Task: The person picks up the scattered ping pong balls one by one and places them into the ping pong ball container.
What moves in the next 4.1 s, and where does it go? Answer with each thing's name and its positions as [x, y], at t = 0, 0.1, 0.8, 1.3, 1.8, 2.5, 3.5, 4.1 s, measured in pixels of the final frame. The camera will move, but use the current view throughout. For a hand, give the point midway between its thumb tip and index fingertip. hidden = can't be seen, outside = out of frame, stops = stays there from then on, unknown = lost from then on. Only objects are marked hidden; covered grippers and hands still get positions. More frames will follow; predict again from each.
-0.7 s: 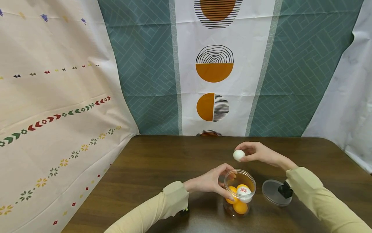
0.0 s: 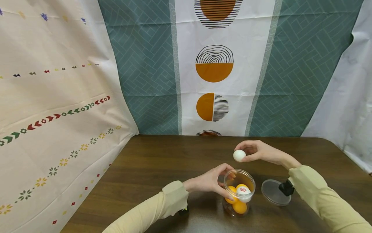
plain white ping pong ball: [239, 156] [240, 156] [239, 158] [239, 160] [238, 163] [238, 166] [234, 181] [234, 181]
right hand: [239, 156] [239, 156] [239, 158] [238, 160] [237, 164] [238, 167] [238, 163] [236, 157]

